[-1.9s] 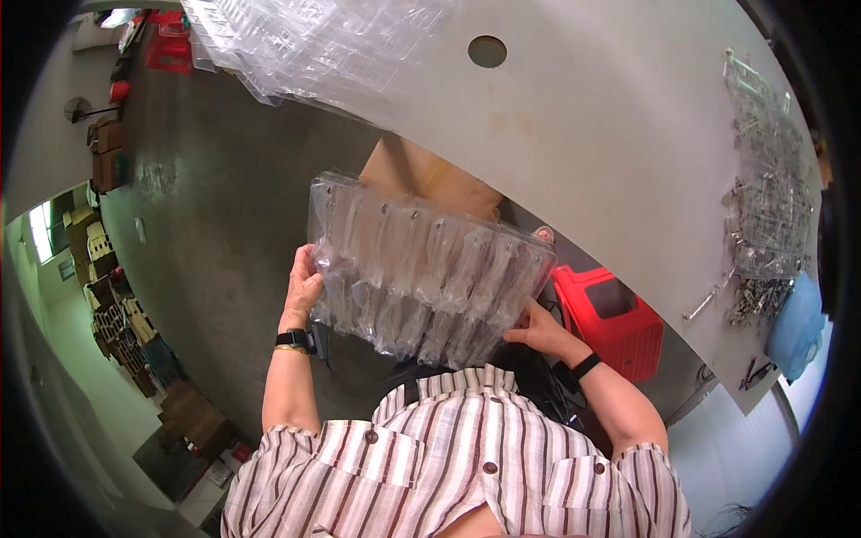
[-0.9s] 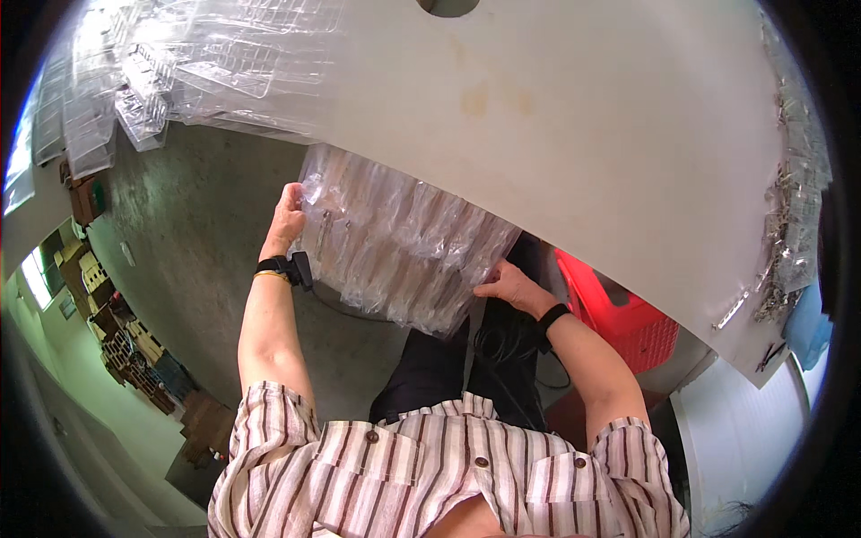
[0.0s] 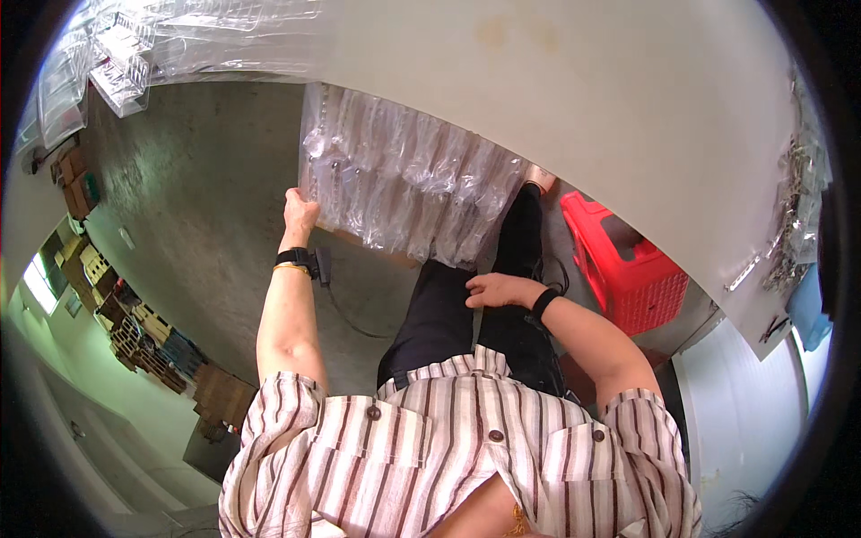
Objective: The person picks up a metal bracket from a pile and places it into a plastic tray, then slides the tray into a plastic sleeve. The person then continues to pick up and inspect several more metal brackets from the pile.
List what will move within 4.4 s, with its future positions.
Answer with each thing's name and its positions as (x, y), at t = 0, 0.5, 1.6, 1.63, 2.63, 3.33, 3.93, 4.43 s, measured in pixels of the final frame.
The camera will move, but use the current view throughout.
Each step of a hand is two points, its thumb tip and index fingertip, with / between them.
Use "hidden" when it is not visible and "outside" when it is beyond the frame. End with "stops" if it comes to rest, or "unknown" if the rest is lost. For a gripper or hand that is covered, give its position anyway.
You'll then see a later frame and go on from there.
stack of filled clear plastic trays: (404, 175) (411, 204) stops
empty clear plastic tray: (809, 168) (809, 168) (809, 168) (809, 168) (796, 124) (742, 75) (652, 33) (615, 46)
left hand: (307, 201)/(297, 189) (297, 191)/(283, 180) (693, 150)/(680, 140) (707, 152)/(694, 141) (745, 79)/(739, 93) (639, 82)/(633, 100) (534, 121)/(539, 121) (531, 113)/(533, 111)
right hand: (467, 304)/(470, 283) (477, 283)/(477, 259) (725, 288)/(735, 278) (725, 285)/(731, 276) (715, 285)/(717, 303) (721, 276)/(712, 273) (721, 273)/(713, 269) (721, 274)/(720, 279)

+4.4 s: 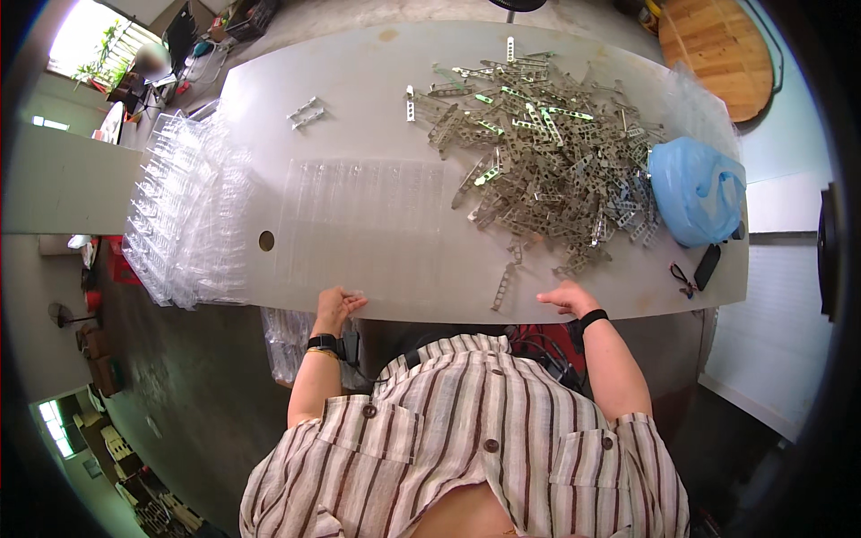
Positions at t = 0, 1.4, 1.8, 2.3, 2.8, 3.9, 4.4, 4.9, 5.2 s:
empty clear plastic tray: (362, 235) (376, 218) stops
perforated metal bracket: (503, 286) (497, 278) (545, 231) hidden hidden hidden hidden hidden hidden
left hand: (343, 290)/(349, 287) (394, 274)/(394, 279) (402, 280)/(400, 286) (373, 265)/(374, 274) (315, 236)/(319, 244) (430, 295)/(426, 303) (436, 297)/(431, 304) (447, 305)/(443, 313) (465, 307)/(465, 314)
right hand: (537, 298)/(550, 300) (496, 293)/(497, 300) (532, 243)/(537, 248) (630, 222)/(630, 228) (705, 243)/(702, 248) (539, 328)/(536, 334) (589, 372)/(584, 364) (605, 360)/(593, 340) (611, 336)/(593, 330)

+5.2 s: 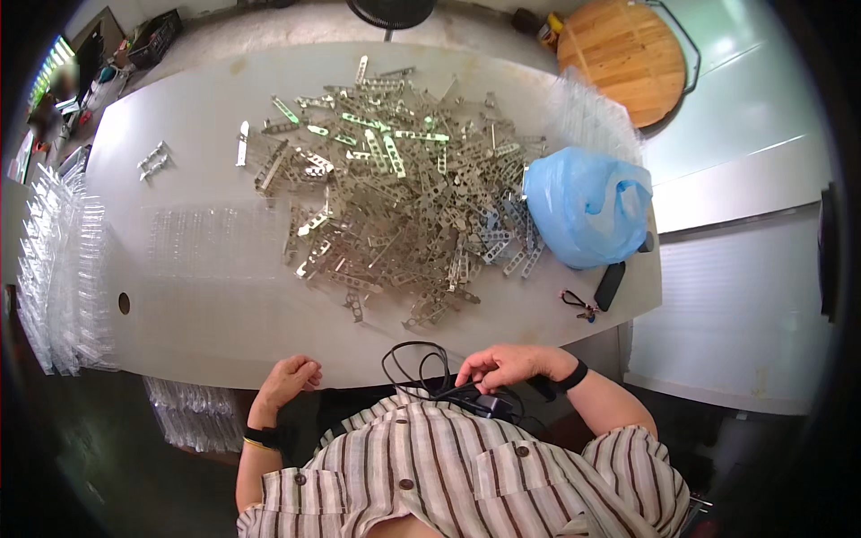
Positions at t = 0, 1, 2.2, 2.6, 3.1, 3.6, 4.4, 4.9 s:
left hand: (315, 368)/(319, 374) (413, 421)/(414, 432) (404, 390)/(404, 391) (405, 390)/(405, 387) (412, 406)/(406, 390) (423, 381)/(413, 374) (377, 251)/(359, 224) (374, 252)/(359, 229)
right hand: (484, 389)/(461, 385) (487, 398)/(469, 402) (488, 373)/(487, 376) (484, 369)/(482, 368) (478, 371)/(476, 364) (484, 364)/(486, 355) (459, 302)/(459, 268) (426, 254)/(423, 227)

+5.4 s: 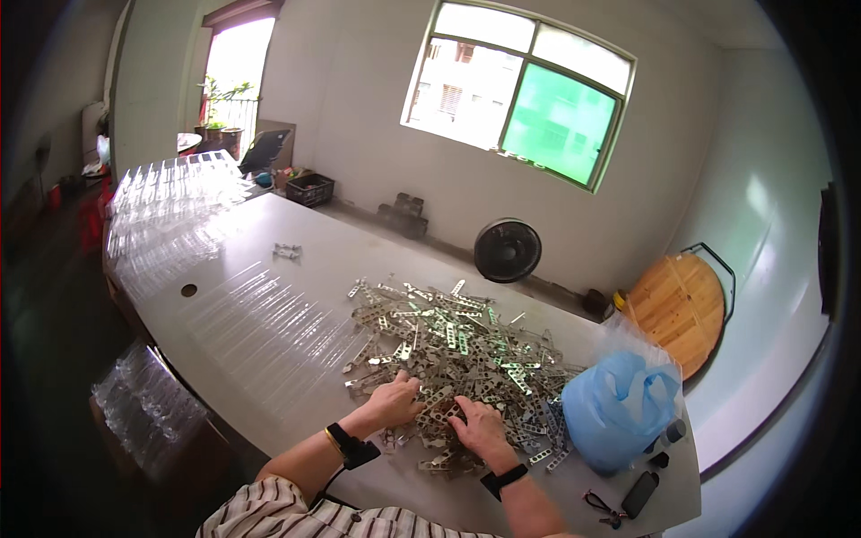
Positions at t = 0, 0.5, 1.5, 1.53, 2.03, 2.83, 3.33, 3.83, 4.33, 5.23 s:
perforated metal bracket: hidden hidden hidden hidden hidden hidden hidden (450, 431) (462, 430) (480, 420)
left hand: (422, 407)/(412, 391) (434, 403)/(425, 392) (511, 516)/(509, 519) (512, 517)/(508, 520) (444, 383)/(440, 381) (426, 394)/(424, 385) (434, 401)/(432, 398) (439, 426)/(443, 417) (446, 420)/(444, 423) (451, 427)/(455, 427)
right hand: (449, 420)/(458, 399) (456, 426)/(460, 406) (473, 421)/(469, 403) (473, 423)/(467, 405) (487, 402)/(493, 385) (472, 426)/(475, 419) (469, 442)/(472, 429) (464, 442)/(466, 430) (479, 429)/(481, 425) (505, 424)/(503, 424)

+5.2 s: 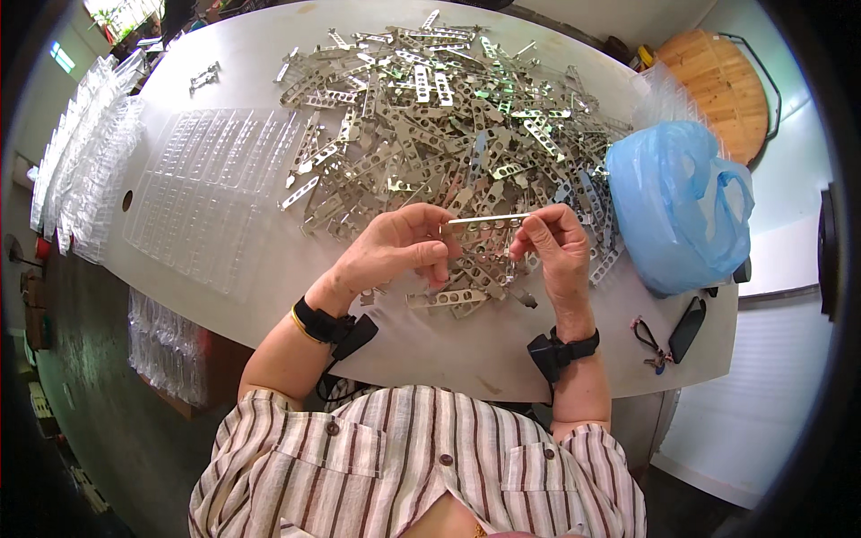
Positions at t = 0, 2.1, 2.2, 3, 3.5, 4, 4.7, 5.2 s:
perforated metal bracket: (490, 218) (488, 258) (487, 259) (482, 273) (484, 276) (437, 215) (446, 217) (446, 216)
perforated metal bracket: hidden hidden hidden hidden hidden (519, 248) (518, 248) (530, 228)
left hand: (444, 239)/(454, 232) (454, 290)/(465, 283) (453, 288)/(465, 283) (459, 284)/(460, 276) (464, 300)/(470, 285) (435, 235)/(445, 241) (436, 241)/(444, 248) (436, 243)/(446, 250)
right hand: (530, 223)/(527, 220) (524, 245)/(516, 253) (521, 247)/(514, 255) (501, 269)/(493, 236) (490, 280)/(484, 257) (537, 238)/(537, 236) (525, 258)/(536, 267) (538, 247)/(542, 254)

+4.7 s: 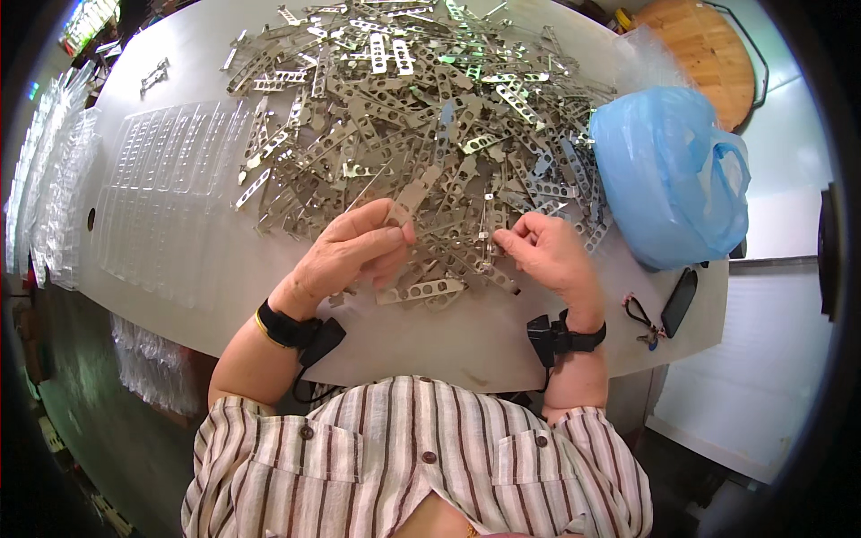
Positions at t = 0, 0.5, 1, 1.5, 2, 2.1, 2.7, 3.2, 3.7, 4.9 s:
perforated metal bracket: (409, 202) (409, 200) (399, 205) (386, 201) (391, 206) (391, 206) (388, 201) (383, 194) (388, 204) (393, 194)
perforated metal bracket: (495, 226) (507, 204) (489, 210) (507, 246) (457, 244) (457, 243) (442, 258) (443, 256) (436, 246) (465, 250)
left hand: (400, 230)/(410, 237) (399, 232)/(412, 239) (402, 235)/(410, 237) (403, 227)/(413, 212) (408, 224)/(409, 231) (409, 224)/(408, 233) (401, 223)/(412, 227) (400, 217)/(410, 224) (406, 221)/(425, 226) (389, 204)/(414, 216)
right hand: (504, 237)/(517, 245) (517, 225)/(522, 232) (505, 239)/(510, 243) (514, 235)/(496, 228) (498, 234)/(480, 246) (503, 232)/(485, 243) (490, 299)/(487, 292) (487, 289)/(484, 281) (459, 279)/(463, 278) (471, 269)/(468, 264)

